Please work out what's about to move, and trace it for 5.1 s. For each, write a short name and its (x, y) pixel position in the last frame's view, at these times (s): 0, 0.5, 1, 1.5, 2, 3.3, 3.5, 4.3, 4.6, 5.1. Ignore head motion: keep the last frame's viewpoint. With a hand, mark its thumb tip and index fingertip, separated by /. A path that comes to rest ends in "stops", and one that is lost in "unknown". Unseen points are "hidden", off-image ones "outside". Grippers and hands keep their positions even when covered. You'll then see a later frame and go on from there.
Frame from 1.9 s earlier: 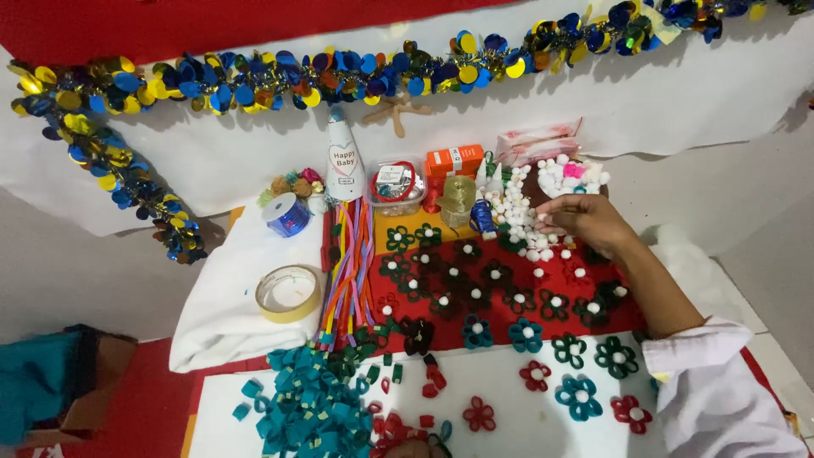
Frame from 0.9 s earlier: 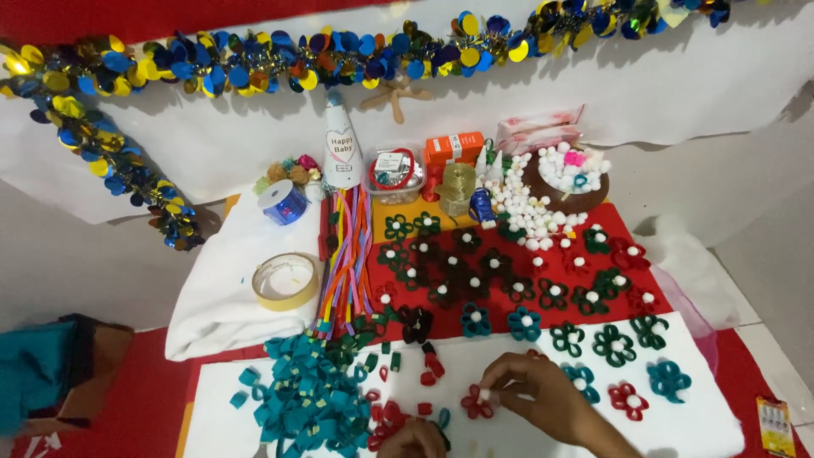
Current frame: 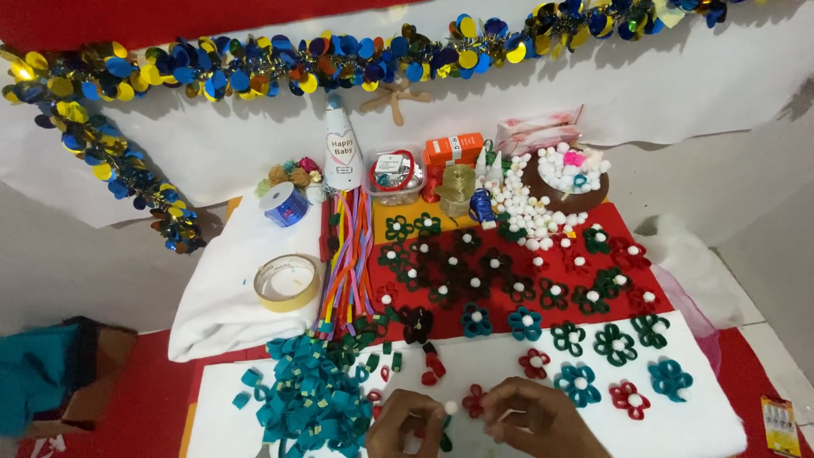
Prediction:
red felt flower: (476, 401) (476, 401) (476, 403) (472, 404) (477, 400) (716, 417) (722, 420) (702, 412) stops
white pom-pom: hidden hidden hidden hidden hidden (735, 427) (742, 432) (712, 416) stops
left hand: (444, 406)/(442, 405) (415, 402)/(413, 396) (423, 439)/(426, 426) (419, 435)/(418, 426) (423, 435)/(420, 427) (421, 434)/(422, 418) (424, 435)/(421, 420) (425, 438)/(425, 422) (436, 436)/(416, 445) outside/(427, 447)
right hand: (494, 414)/(484, 408) (511, 404)/(502, 390) (490, 406)/(476, 394) (483, 410)/(471, 395) (479, 451)/(457, 399) (705, 425)/(698, 393) (710, 428)/(707, 407) (681, 419)/(701, 385) (635, 403)/(646, 365) (444, 409)/(437, 400)

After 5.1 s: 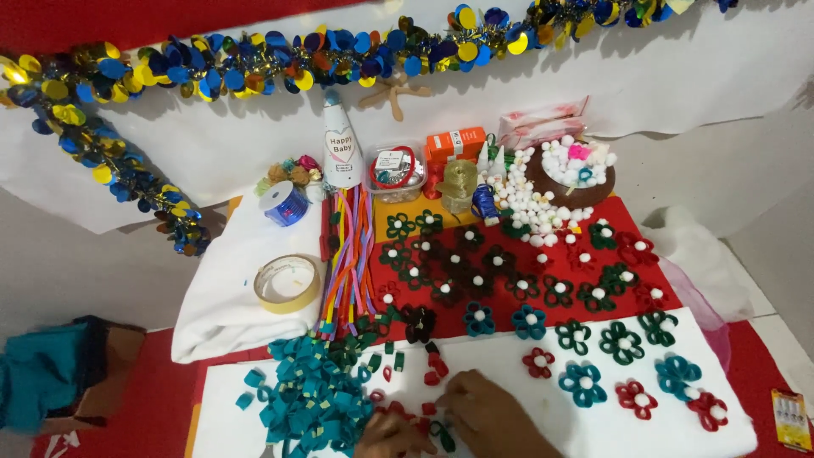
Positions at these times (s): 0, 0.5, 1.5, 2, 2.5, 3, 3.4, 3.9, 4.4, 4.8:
red felt flower: hidden hidden (466, 401) (479, 411) (479, 411) (476, 416) (481, 415) stops
left hand: outside/(431, 447) (412, 436)/(414, 408) (459, 396)/(465, 391) (469, 409)/(479, 410) (464, 409)/(477, 399) (473, 431)/(466, 408) (464, 423)/(476, 410) (414, 409)/(422, 398) (391, 446)/(387, 421) (381, 444)/(384, 427)
right hand: (448, 409)/(440, 399) (455, 396)/(451, 391) (483, 400)/(468, 379) (491, 422)/(489, 413) (495, 414)/(497, 406) (491, 399)/(481, 394) (490, 403)/(482, 406) (507, 403)/(496, 397) (512, 411)/(501, 404) (508, 417)/(498, 412)

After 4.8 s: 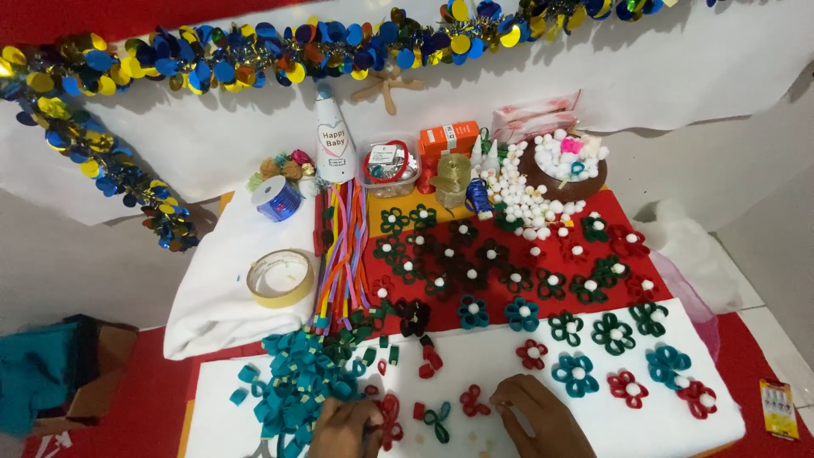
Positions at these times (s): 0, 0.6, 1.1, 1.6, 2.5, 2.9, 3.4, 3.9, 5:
red felt flower: (387, 420) (475, 361) (477, 362) (471, 359) (471, 359) (471, 359) (471, 359) (467, 359) (506, 360)
white pom-pom: hidden hidden hidden hidden (551, 169) (564, 155) (482, 356) hidden (514, 364)
left hand: (376, 436)/(379, 419) (461, 355)/(467, 360) (477, 383)/(484, 365) (465, 419)/(462, 417) (443, 428)/(439, 422) (445, 424)/(439, 422) (443, 421)/(441, 415) stops
right hand: (502, 407)/(492, 403) (518, 401)/(512, 388) (553, 373)/(548, 355) (585, 188)/(580, 193) (558, 179)/(553, 164) (586, 163)/(570, 152) (490, 362)/(481, 349) (470, 363)/(466, 355) (498, 367)/(494, 345)

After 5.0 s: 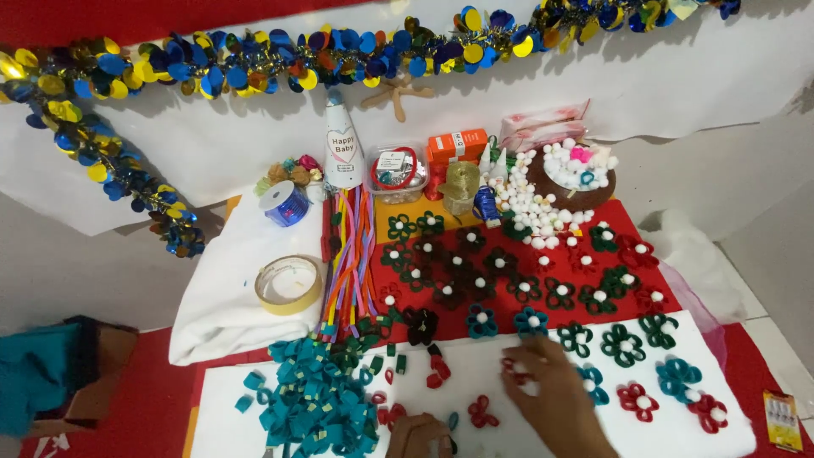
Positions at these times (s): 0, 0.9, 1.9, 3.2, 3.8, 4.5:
red felt flower: (515, 373) (615, 425) stops
white pom-pom: (524, 378) (619, 427) stops
left hand: (451, 437)/(448, 426) (454, 432)/(452, 427) (396, 387)/(382, 379) (498, 436)/(496, 421) (493, 430)/(467, 394) (471, 433)/(468, 392)
right hand: (507, 379)/(503, 357) (592, 428)/(612, 404) (524, 428)/(523, 412) (517, 418)/(514, 412) (501, 414)/(495, 408) (511, 425)/(502, 403)

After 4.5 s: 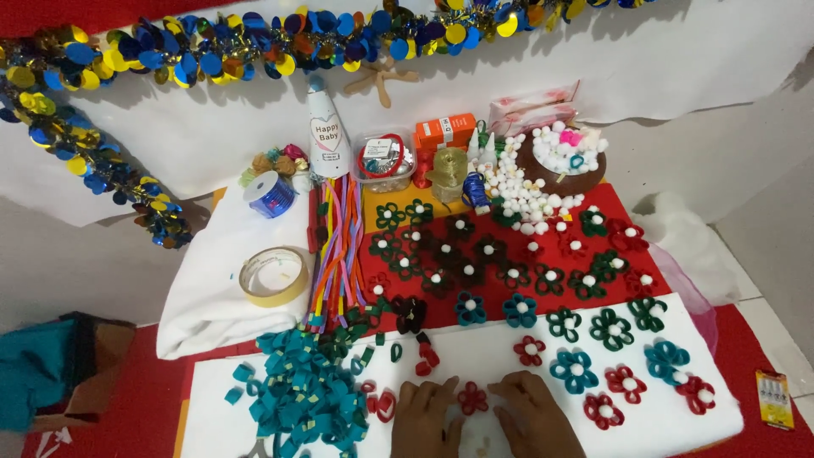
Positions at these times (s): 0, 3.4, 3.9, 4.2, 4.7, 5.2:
white pom-pom: hidden hidden hidden (506, 158) (475, 382) hidden
right hand: (499, 410)/(490, 388) (505, 178)/(495, 176) (508, 158)/(498, 156) (512, 159)/(504, 156) (486, 379)/(471, 378) (471, 401)/(464, 390)

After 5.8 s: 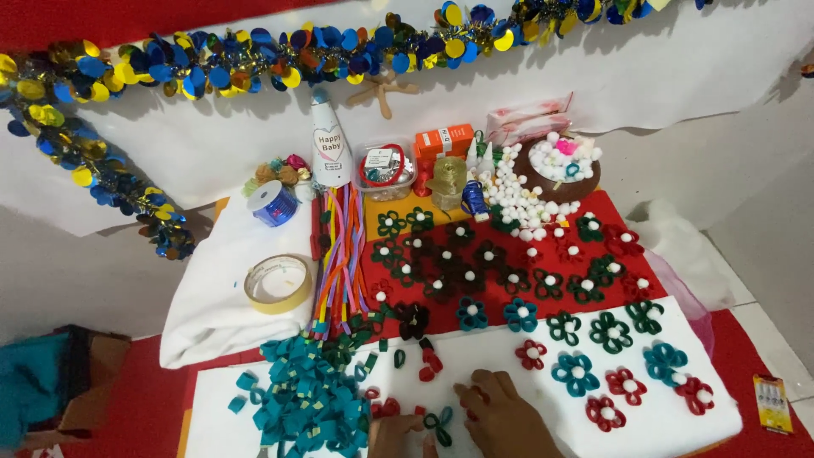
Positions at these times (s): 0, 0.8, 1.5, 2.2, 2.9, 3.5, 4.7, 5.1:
red felt flower: (471, 403) (559, 412) (566, 415) stops
red felt loop: hidden hidden hidden (434, 363) (494, 391) (499, 392) (486, 398) (483, 399)
red felt loop: hidden hidden hidden (424, 394) (460, 393) (469, 394) stops
left hand: (422, 426)/(417, 431) (431, 426)/(423, 428) (415, 397)/(409, 377) (422, 390)/(416, 390) (456, 401)/(451, 382) (471, 396)/(471, 387) (460, 405)/(463, 377) (464, 399)/(470, 382)
right hand: (470, 418)/(459, 390) (553, 427)/(549, 400) (497, 432)/(498, 409) (437, 375)/(441, 362) (497, 400)/(490, 389) (507, 406)/(495, 387) (495, 414)/(486, 399) (493, 411)/(484, 398)

